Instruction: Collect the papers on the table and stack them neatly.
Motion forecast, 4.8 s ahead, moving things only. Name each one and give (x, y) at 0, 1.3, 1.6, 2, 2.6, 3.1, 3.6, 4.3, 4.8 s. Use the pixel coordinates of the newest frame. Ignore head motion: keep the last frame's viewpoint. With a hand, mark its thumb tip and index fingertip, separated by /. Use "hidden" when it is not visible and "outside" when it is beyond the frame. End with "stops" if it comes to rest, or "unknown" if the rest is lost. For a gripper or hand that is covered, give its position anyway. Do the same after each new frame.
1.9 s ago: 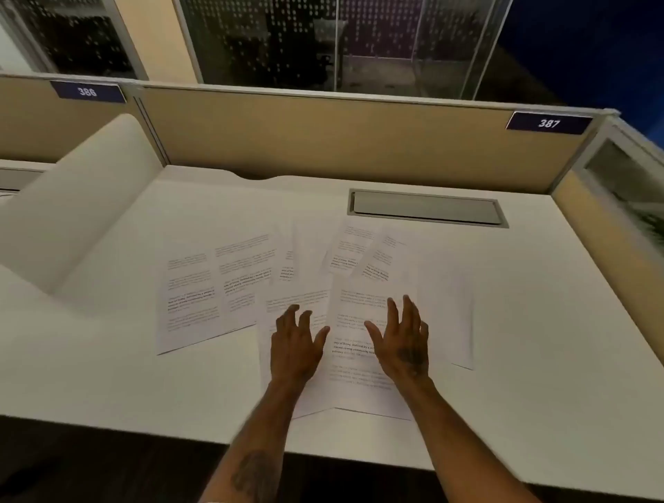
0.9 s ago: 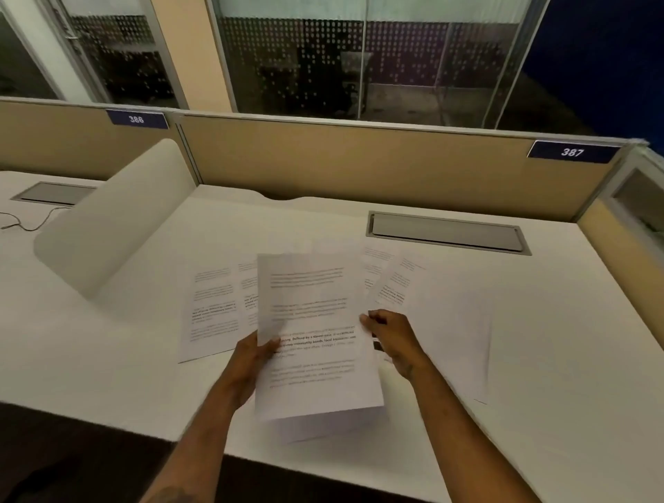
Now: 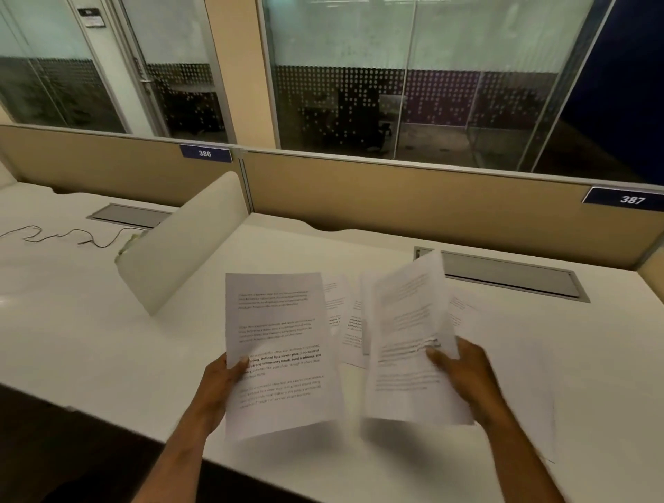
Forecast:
stack of printed papers: (281, 351) (364, 336) (364, 327) (355, 318) (350, 314) (353, 310) (345, 301) (346, 309) (337, 307)
paper sheet with blank back: (514, 379) (504, 370) (526, 365) (487, 334) (465, 341) (472, 324) (384, 287) hidden hidden
printed paper sheet: (432, 300) (432, 300) (432, 300) (432, 300) (432, 300) (432, 300) (432, 300) (434, 317) (437, 313)
left hand: (250, 360)/(255, 352) (342, 342)/(335, 333) (345, 334)/(335, 327) (328, 326)/(330, 316) (324, 322)/(325, 314) (327, 317)/(329, 308) (335, 300)/(330, 296) (319, 317)/(318, 312) (309, 315)/(310, 311)
right hand: (426, 350)/(432, 337) (510, 427)/(549, 448) (554, 385)/(569, 387) (439, 353)/(441, 339) (470, 361)/(507, 370) (492, 332)/(499, 326) (404, 306)/(406, 297) (443, 332)/(465, 341) (455, 332)/(461, 327)

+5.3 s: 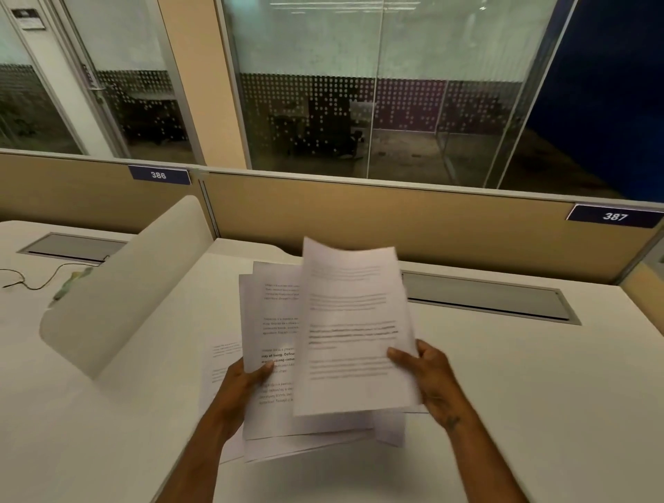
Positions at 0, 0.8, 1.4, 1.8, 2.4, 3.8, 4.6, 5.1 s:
stack of printed papers: (285, 363) (275, 362) (255, 362) (233, 367) (240, 355) (188, 375) (137, 366) (150, 358)
paper sheet with blank back: (382, 343) (390, 357) (409, 350) (373, 374) (369, 368) hidden hidden hidden
printed paper sheet: hidden hidden hidden (310, 346) (310, 346) (299, 371) (251, 384) (290, 347)
left hand: (279, 363)/(276, 356) (248, 382)/(245, 370) (223, 378)/(224, 367) (199, 384)/(202, 373) (206, 369)/(209, 360) (153, 400)/(154, 384) (99, 389)/(109, 371) (118, 378)/(121, 359)
right hand: (384, 356)/(389, 346) (413, 400)/(441, 400) (384, 373)/(380, 351) (329, 385)/(351, 381) (377, 380)/(384, 372) (320, 375)/(346, 359) (275, 393)/(296, 388) (302, 361)/(312, 348)

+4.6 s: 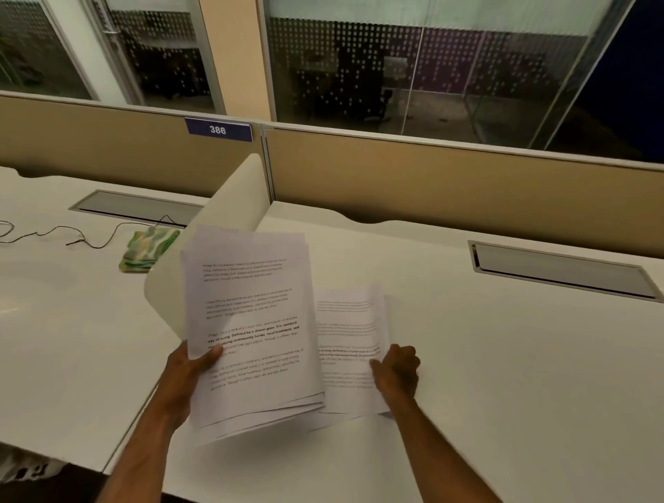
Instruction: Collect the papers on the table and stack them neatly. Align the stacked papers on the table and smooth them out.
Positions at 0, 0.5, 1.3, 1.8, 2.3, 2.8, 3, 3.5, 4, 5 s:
stack of printed papers: (253, 330) (266, 322) (464, 344) (499, 323) (563, 339) (538, 337) (542, 336) (546, 340) (554, 339) (507, 332)
printed paper sheet: (348, 351) (399, 316) hidden hidden hidden hidden hidden hidden hidden hidden
left hand: (226, 351)/(224, 333) (240, 341)/(237, 322) (432, 339)/(430, 332) (466, 329)/(464, 324) (537, 293)/(516, 292) (507, 298)/(500, 297) (497, 299)/(504, 300) (514, 319)/(498, 312) (508, 279)/(508, 294) (449, 308)/(439, 300)
right hand: (374, 360)/(391, 355) (413, 330)/(416, 318) (494, 358)/(501, 334) (538, 344)/(540, 327) outside/(606, 324) (584, 318)/(576, 313) (583, 320)/(586, 312) (611, 321)/(581, 320) (641, 304)/(587, 311) (589, 365)/(567, 352)

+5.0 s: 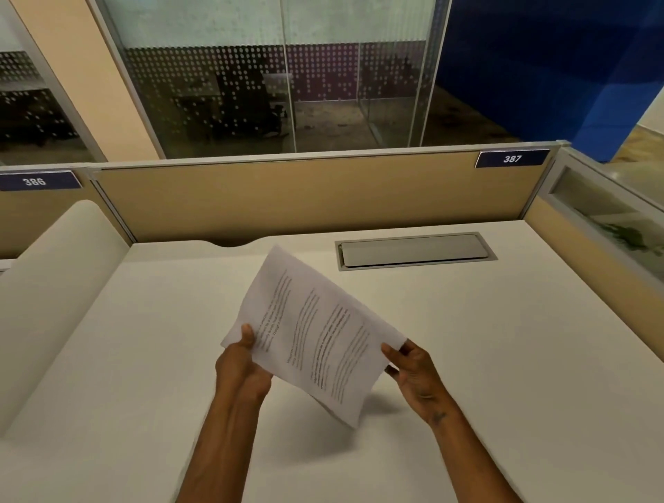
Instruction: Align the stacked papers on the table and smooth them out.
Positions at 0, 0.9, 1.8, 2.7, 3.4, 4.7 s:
stack of printed papers: (316, 334) (340, 334) (343, 348) (346, 331) (332, 323) (318, 288)
left hand: (255, 327)/(257, 318) (274, 329)/(280, 324) (288, 323)/(276, 325) (279, 293)/(287, 292) (285, 290)/(244, 259) (277, 330)/(282, 343)
right hand: (379, 347)/(376, 336) (412, 304)/(403, 302) (394, 328)/(397, 318) (403, 332)/(406, 323) (379, 288)/(370, 288) (364, 322)/(362, 332)

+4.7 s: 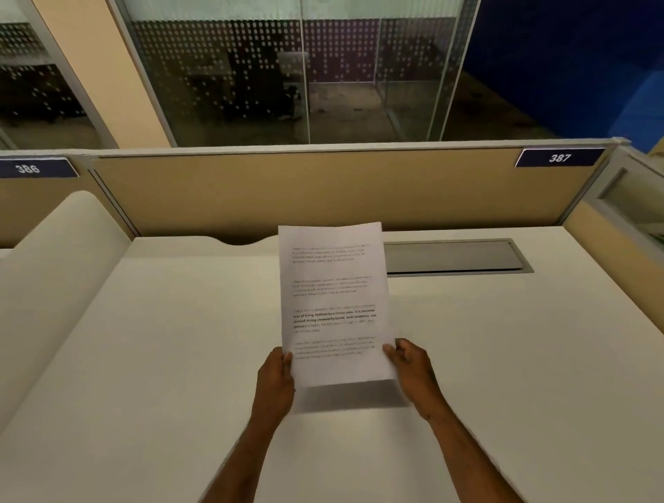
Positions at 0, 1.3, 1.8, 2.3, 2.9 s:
stack of printed papers: (334, 305) (314, 274) stops
left hand: (287, 352)/(292, 367) (275, 297)/(267, 301) (271, 310)/(270, 303) stops
right hand: (385, 347)/(383, 358) (352, 299)/(356, 299) (358, 308)/(359, 307) (358, 311)/(358, 306) (357, 304)/(360, 302)

